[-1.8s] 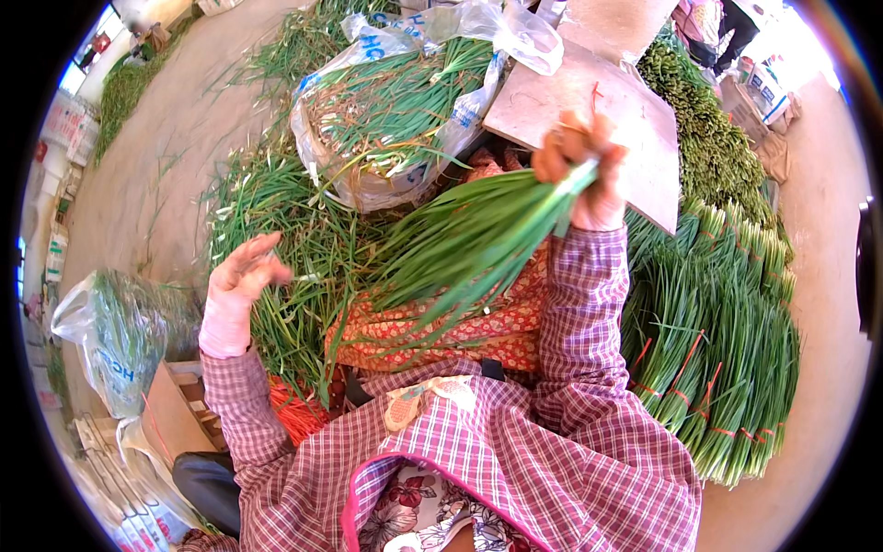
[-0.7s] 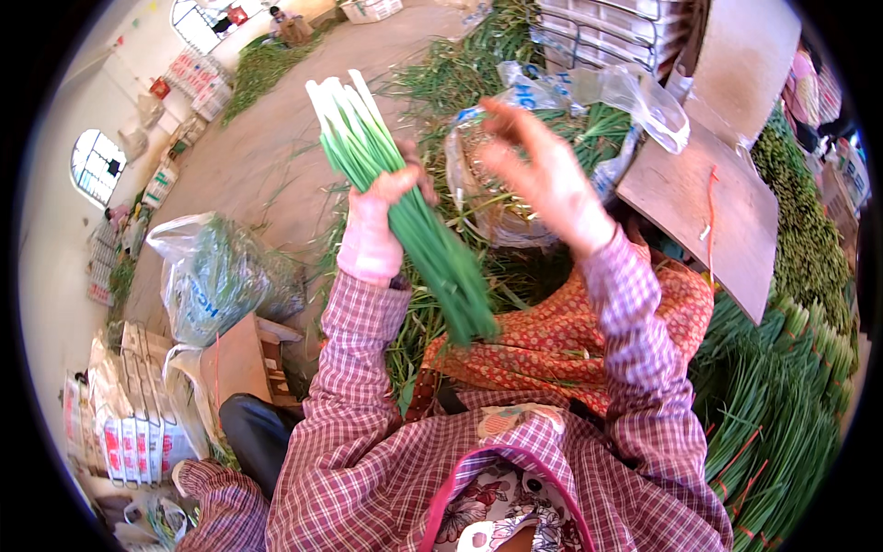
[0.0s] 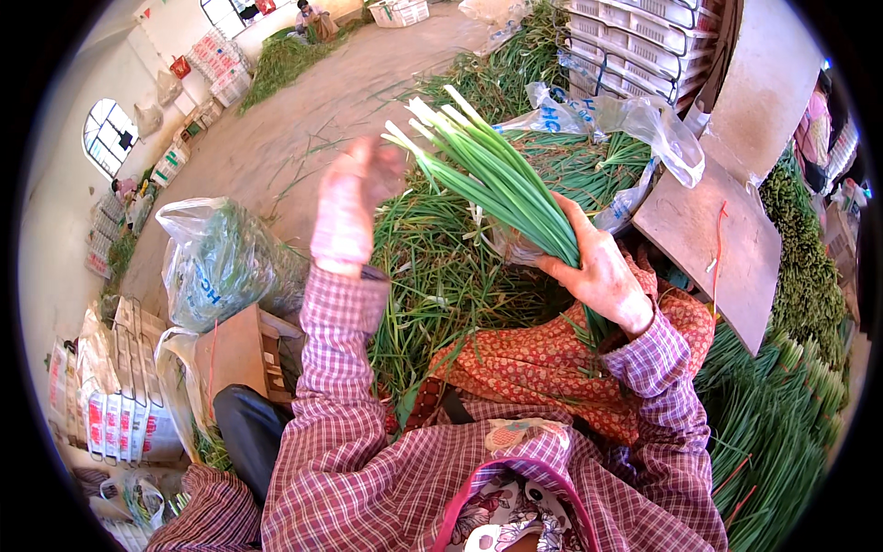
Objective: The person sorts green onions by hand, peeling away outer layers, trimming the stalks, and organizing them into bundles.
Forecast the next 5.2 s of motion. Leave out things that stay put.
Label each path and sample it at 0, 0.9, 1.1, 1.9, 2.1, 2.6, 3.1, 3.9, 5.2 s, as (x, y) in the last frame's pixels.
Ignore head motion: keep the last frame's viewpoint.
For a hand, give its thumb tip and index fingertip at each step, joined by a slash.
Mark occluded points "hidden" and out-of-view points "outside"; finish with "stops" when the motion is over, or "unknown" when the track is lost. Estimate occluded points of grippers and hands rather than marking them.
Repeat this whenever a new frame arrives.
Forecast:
bunch of peeled green onions: (531, 207) (595, 264) (551, 272) (369, 148) (423, 100) (764, 176) (736, 263) (743, 264) (743, 264)
small handful of green onions: hidden hidden hidden hidden hidden hidden hidden (568, 165) (419, 235)
left hand: (353, 149)/(380, 143) (459, 215)/(485, 183) (430, 182)/(518, 145) (285, 40)/(298, 35) outside outside (578, 175)/(573, 171) (515, 150)/(518, 133) (398, 214)/(401, 203)
right hand: (544, 258)/(551, 190) (613, 306)/(584, 296) (582, 308)/(544, 301) (505, 201)/(526, 141) (421, 172)/(491, 45) (756, 184)/(766, 143) (717, 272)/(735, 234) (631, 161)/(628, 146) (461, 165)/(469, 142)

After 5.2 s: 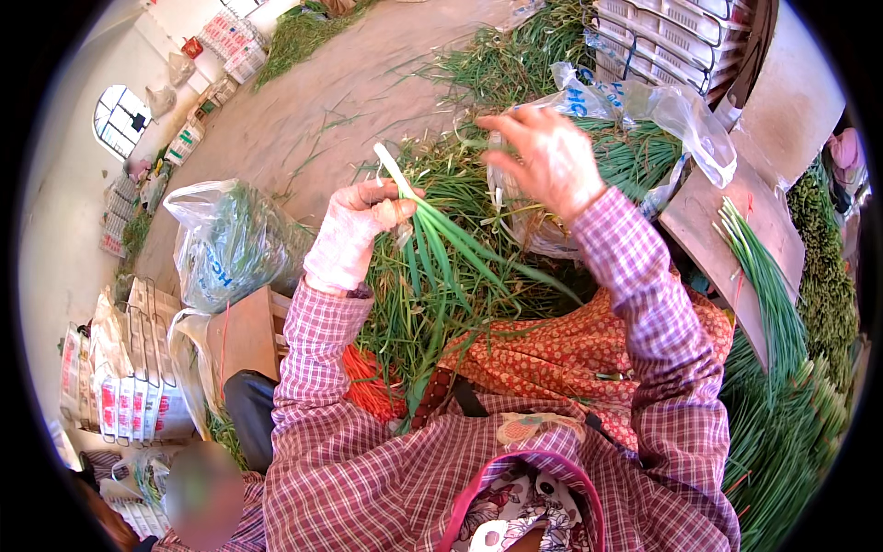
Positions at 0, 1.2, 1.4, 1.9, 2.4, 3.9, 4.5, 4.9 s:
small handful of green onions: (435, 228) hidden (824, 254) hidden hidden hidden hidden hidden
clear plastic bag of green onions: (614, 166) (614, 166) (614, 166) (614, 166) (617, 156) (618, 149) (629, 152) (629, 152)
left hand: (412, 205)/(416, 192) (461, 218)/(462, 194) (498, 223)/(488, 183) (438, 298)/(436, 284) (604, 182)/(605, 172) (571, 177)/(568, 145) (565, 190)/(583, 142) (589, 188)/(598, 167)
right hand: (482, 153)/(491, 127) (835, 160)/(834, 138) (793, 206)/(791, 188) (708, 178)/(708, 165) (713, 120)/(712, 128) (710, 110)/(705, 116) (714, 325)/(695, 305) (667, 345)/(656, 327)

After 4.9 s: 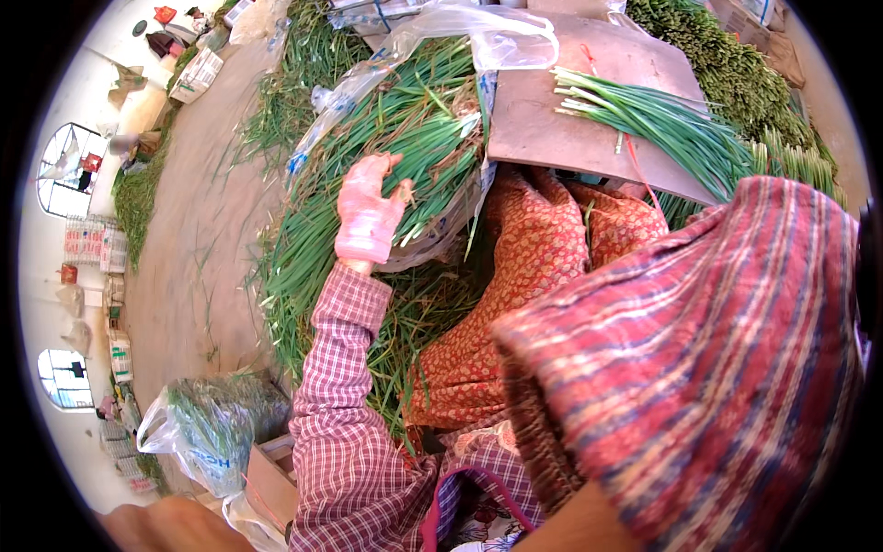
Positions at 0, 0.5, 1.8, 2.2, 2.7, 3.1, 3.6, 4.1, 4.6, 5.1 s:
bunch of green onions with dry skins: (414, 149) (414, 149) (414, 159) (399, 123) (311, 180) (312, 185) (223, 224) (176, 306) (212, 370) (243, 377)
left hand: (407, 181)/(399, 156) (386, 185)/(375, 161) (453, 167)/(422, 119) (401, 140)/(379, 115) (307, 158)/(300, 145) (346, 196)/(311, 154) (209, 204)/(210, 189) (105, 286)/(114, 254) (161, 363)/(157, 307) (206, 371)/(212, 327)
right hand: (514, 407)/(505, 369) (496, 417)/(489, 377) (489, 287)/(486, 269) (452, 193)/(446, 177) (349, 155)/(361, 130) (328, 175)/(339, 160) (406, 169)/(403, 145) (367, 140)/(363, 130) (235, 273)/(221, 174) (230, 365)/(200, 251)

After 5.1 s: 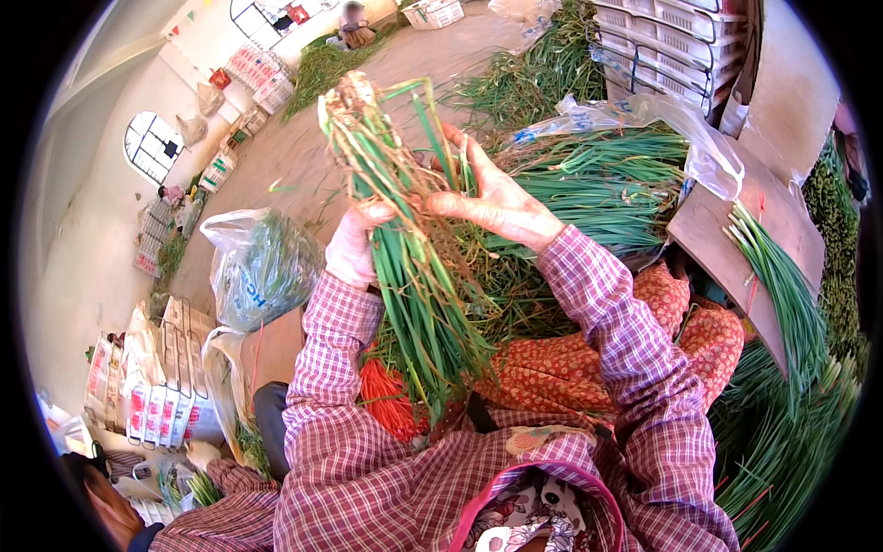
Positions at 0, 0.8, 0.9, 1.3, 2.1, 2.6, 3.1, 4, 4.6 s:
bunch of green onions with dry skins: (403, 235) (412, 252) (419, 251) (415, 253) (368, 239) (392, 255) (425, 221) (401, 257) (416, 278)
left hand: (382, 204)/(407, 184) (420, 229)/(429, 211) (423, 232)/(432, 215) (428, 244)/(433, 220) (374, 256)/(370, 222) (378, 214)/(385, 199) (348, 225)/(388, 189) (413, 274)/(415, 239) (425, 301)/(432, 257)
right hand: (430, 210)/(445, 130) (432, 241)/(438, 195) (439, 234)/(442, 205) (450, 219)/(456, 187) (584, 211)/(566, 224) (451, 278)/(464, 237) (432, 280)/(460, 206) (467, 196)/(473, 191) (464, 175)/(463, 168)

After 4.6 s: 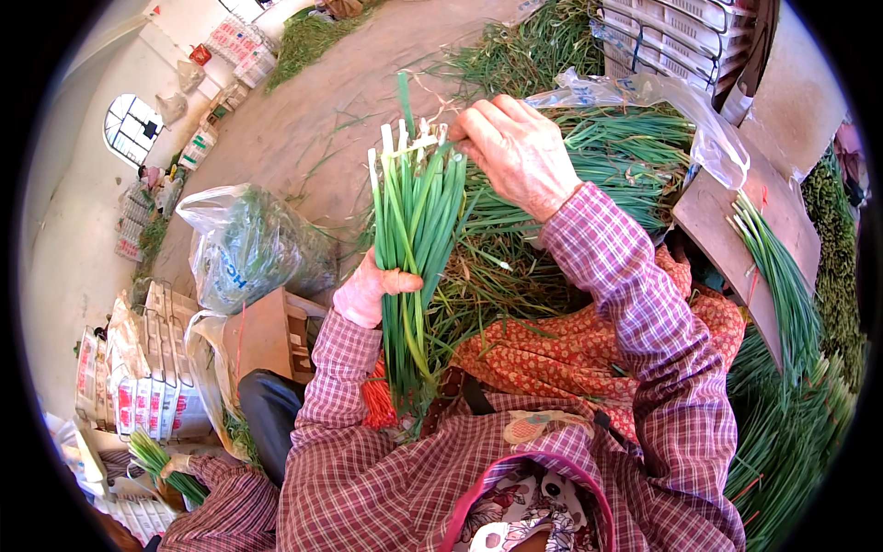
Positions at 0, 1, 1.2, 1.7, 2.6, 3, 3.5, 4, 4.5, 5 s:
bunch of green onions with dry skins: (410, 255) (390, 274) (385, 280) (396, 284) (392, 285) (402, 283) (403, 291) (407, 286) (362, 288) (336, 279)
few peeled green onion stalks: hidden hidden hidden hidden hidden hidden hidden hidden (453, 254) (477, 209)
left hand: (421, 282)/(426, 232) (400, 309)/(412, 263) (384, 319)/(408, 261) (397, 318)/(414, 280) (404, 305)/(402, 266) (407, 299)/(411, 264) (409, 305)/(413, 269) (414, 306)/(418, 268) (355, 282)/(361, 260) (342, 262)/(351, 247)
right hand: (467, 142)/(467, 134) (444, 142)/(458, 142) (515, 94)/(527, 86) (459, 179)/(470, 176) (419, 218)/(444, 195) (433, 210)/(438, 196) (494, 138)/(502, 138) (428, 216)/(446, 201) (467, 204)/(473, 194) (462, 166)/(462, 152)

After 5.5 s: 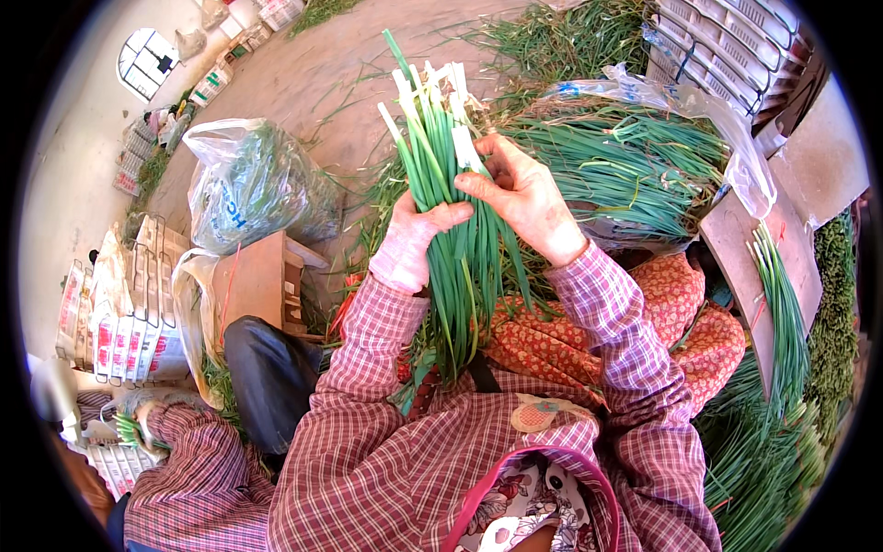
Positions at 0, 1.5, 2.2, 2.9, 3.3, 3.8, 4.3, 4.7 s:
bunch of green onions with dry skins: (448, 214) (376, 249) (412, 249) (407, 259) (400, 261) (407, 259) (405, 261) (398, 268)
few peeled green onion stalks: (487, 214) (608, 167) (522, 201) (579, 158) (595, 168) (497, 219) (504, 235) (534, 190)
left hand: (460, 207)/(459, 178) (381, 248)/(393, 232) (416, 245)/(432, 229) (410, 250)/(425, 240) (405, 257)/(406, 238) (418, 258)/(415, 232) (419, 260)/(416, 233) (413, 269)/(407, 242)
right hand: (460, 180)/(471, 157) (555, 96)/(559, 90) (459, 151)/(469, 146) (540, 110)/(552, 101) (555, 123)/(554, 105) (449, 190)/(459, 172) (454, 188)/(463, 175) (493, 150)/(504, 140)

